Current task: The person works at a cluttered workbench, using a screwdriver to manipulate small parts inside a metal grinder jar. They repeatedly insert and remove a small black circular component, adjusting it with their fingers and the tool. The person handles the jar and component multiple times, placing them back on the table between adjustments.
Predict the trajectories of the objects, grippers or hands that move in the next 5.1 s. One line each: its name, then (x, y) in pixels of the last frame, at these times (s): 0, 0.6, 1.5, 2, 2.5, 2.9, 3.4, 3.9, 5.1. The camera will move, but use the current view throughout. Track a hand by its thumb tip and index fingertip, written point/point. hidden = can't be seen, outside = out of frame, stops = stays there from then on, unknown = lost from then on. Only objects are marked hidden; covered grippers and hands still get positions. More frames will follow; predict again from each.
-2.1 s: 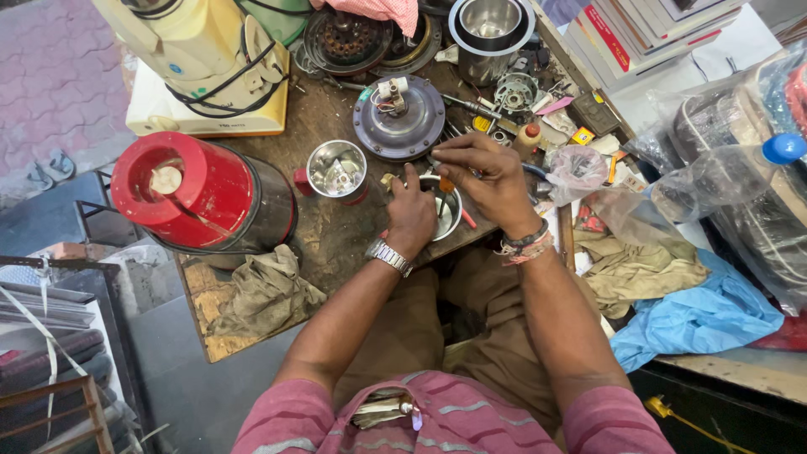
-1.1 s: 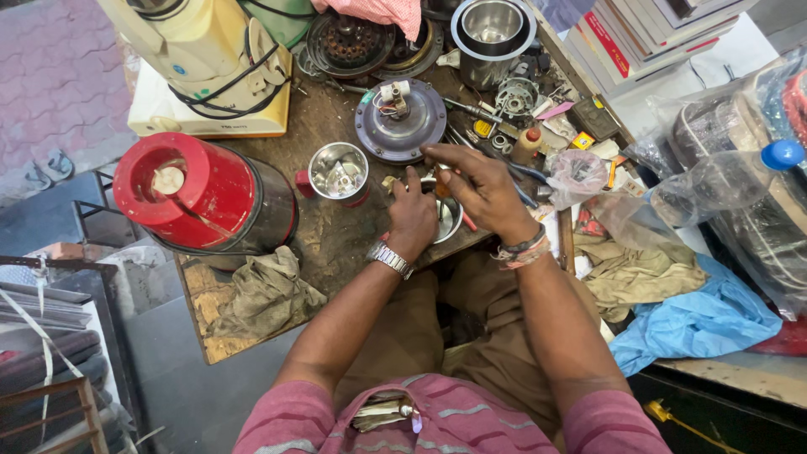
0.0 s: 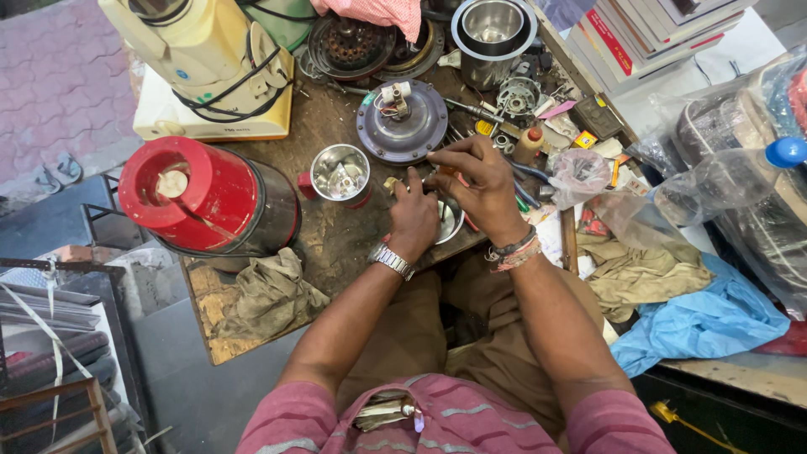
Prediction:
right hand: (435, 177)/(433, 151) (433, 180)/(426, 142) (440, 180)/(430, 151) (437, 171)/(433, 146) (435, 175)/(430, 152) (426, 184)/(418, 159) (429, 188)/(431, 157) (429, 186)/(428, 153) (432, 191)/(432, 158)

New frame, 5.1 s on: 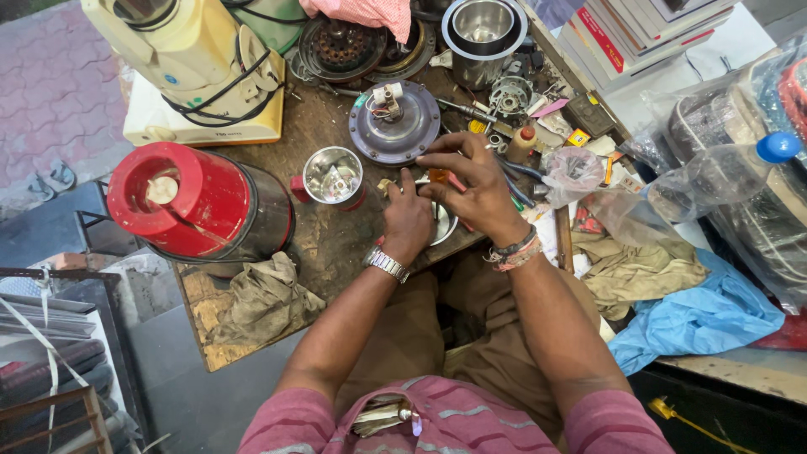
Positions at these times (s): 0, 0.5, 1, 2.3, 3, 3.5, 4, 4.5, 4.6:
orange-handled screwdriver: (438, 178) (440, 193) (427, 191) (445, 184) (426, 179) (425, 180) (415, 186) (418, 178) (418, 176)
left hand: (424, 207)/(420, 194) (435, 225)/(435, 193) (446, 216)/(439, 187) (445, 214)/(446, 197) (429, 207)/(431, 189) (429, 208)/(430, 191) (428, 205)/(426, 195) (428, 202)/(422, 190) (428, 201)/(424, 187)
right hand: (427, 193)/(426, 160) (434, 181)/(427, 155) (423, 172)/(422, 149) (442, 197)/(426, 153) (420, 187)/(417, 152) (412, 191)/(416, 150) (401, 185)/(401, 157) (411, 183)/(427, 142) (413, 182)/(431, 140)

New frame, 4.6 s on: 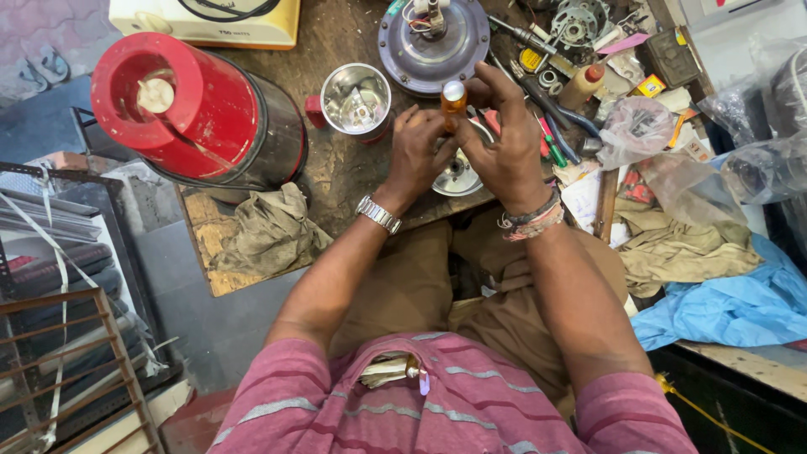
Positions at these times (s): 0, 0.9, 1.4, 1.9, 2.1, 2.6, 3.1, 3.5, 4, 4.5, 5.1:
orange-handled screwdriver: (453, 108) (466, 118) (461, 118) (516, 94) (516, 92) (510, 96) stops
left hand: (458, 140)/(454, 122) (458, 147)/(457, 134) (459, 146)/(457, 131) (465, 160)/(469, 155) (471, 162)/(467, 165) (469, 161)/(462, 167) stops
right hand: (449, 115)/(482, 62) (445, 126)/(467, 64) (449, 127)/(465, 62) (509, 91)/(532, 45) (505, 94)/(521, 46) (497, 102)/(507, 56) (497, 105)/(505, 57) (498, 103)/(508, 56) (497, 104)/(506, 58) (497, 108)/(502, 61) (497, 107)/(500, 62)

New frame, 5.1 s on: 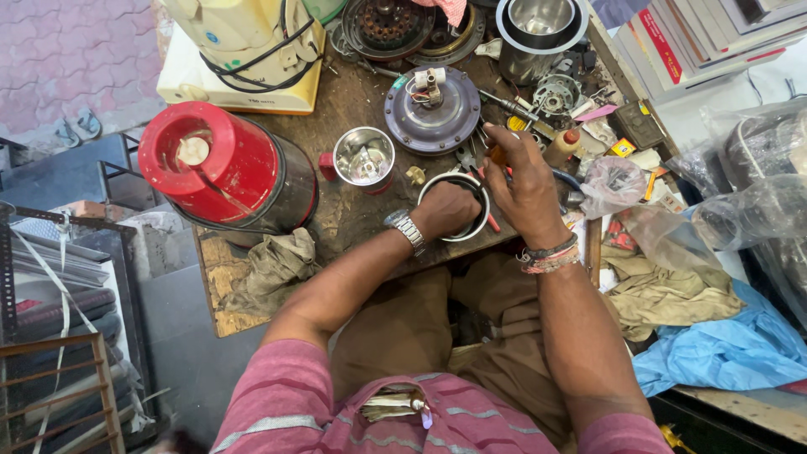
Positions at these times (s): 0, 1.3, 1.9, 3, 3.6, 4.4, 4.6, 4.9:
left hand: (468, 210)/(461, 215) (465, 205)/(461, 211) (460, 206)/(454, 210) (455, 205)/(450, 211) (457, 202)/(453, 206) (367, 198)/(362, 194) (357, 220)/(351, 212) (361, 214)/(353, 210)

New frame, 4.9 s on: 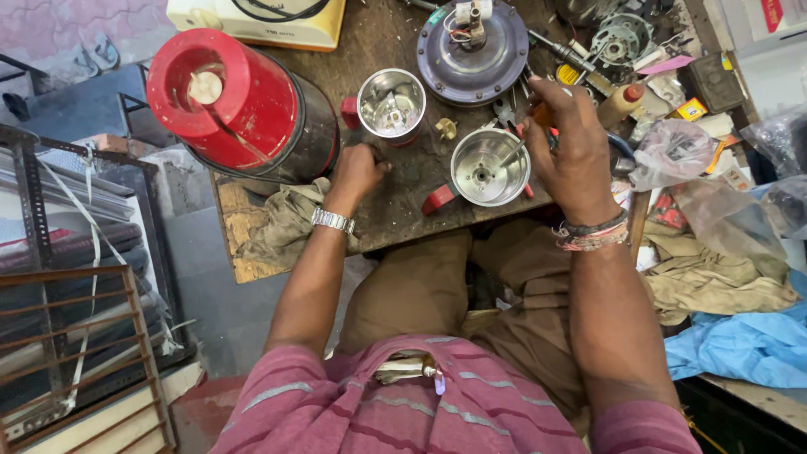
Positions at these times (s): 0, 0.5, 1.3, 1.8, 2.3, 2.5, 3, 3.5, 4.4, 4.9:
orange-handled screwdriver: (537, 120) (541, 117) (550, 112) (545, 113) (544, 116) (546, 115) (541, 116) (534, 118) (505, 130) (501, 130)
left hand: (386, 166)/(378, 161) (435, 191)/(438, 146) (455, 191)/(475, 158) (467, 207)/(470, 174) (491, 195)/(479, 141) (513, 225)/(476, 145) (421, 164)/(447, 128) (473, 196)/(463, 114) (485, 196)/(480, 147) (484, 196)/(478, 147)
right hand: (530, 123)/(538, 79) (530, 122)/(548, 67) (530, 116)/(565, 66) (528, 119)/(557, 70) (527, 120)/(553, 74) (528, 118)/(554, 71) (525, 121)/(549, 72) (518, 125)/(543, 75) (489, 137)/(503, 90) (487, 138)/(499, 98)

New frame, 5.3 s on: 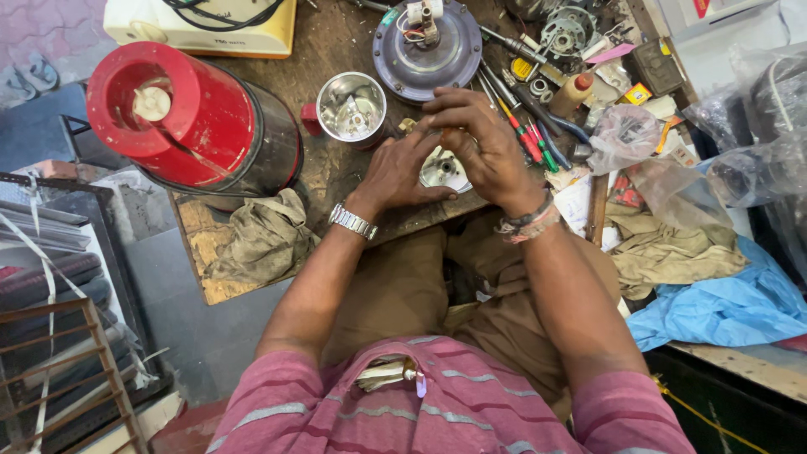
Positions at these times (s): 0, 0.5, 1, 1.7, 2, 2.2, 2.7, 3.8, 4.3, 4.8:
orange-handled screwdriver: (454, 139) (454, 134) (455, 129) (453, 133) (452, 118) (447, 128) hidden (423, 122) (431, 133) (433, 127)
steel grinder jar with red handle: (446, 161) (441, 170) (456, 176) (455, 174) (452, 169) (447, 174) (446, 173) (448, 156) (453, 167) (453, 168)
left hand: (450, 195)/(445, 133) (451, 196)/(446, 144) (456, 206)/(450, 149) (455, 205)/(446, 153) (454, 199)/(443, 137) (455, 200)/(448, 136) (446, 157)/(442, 138) (439, 148)/(422, 156) (446, 156)/(431, 163) (447, 155)/(429, 167)
right hand: (442, 140)/(440, 120) (447, 100)/(437, 116) (442, 110)/(448, 137) (448, 121)/(456, 137) (456, 75)/(441, 76) (448, 88)/(438, 103) (436, 85)/(424, 80) (574, 340)/(587, 296) (545, 284)/(569, 250) (456, 100)/(480, 63)

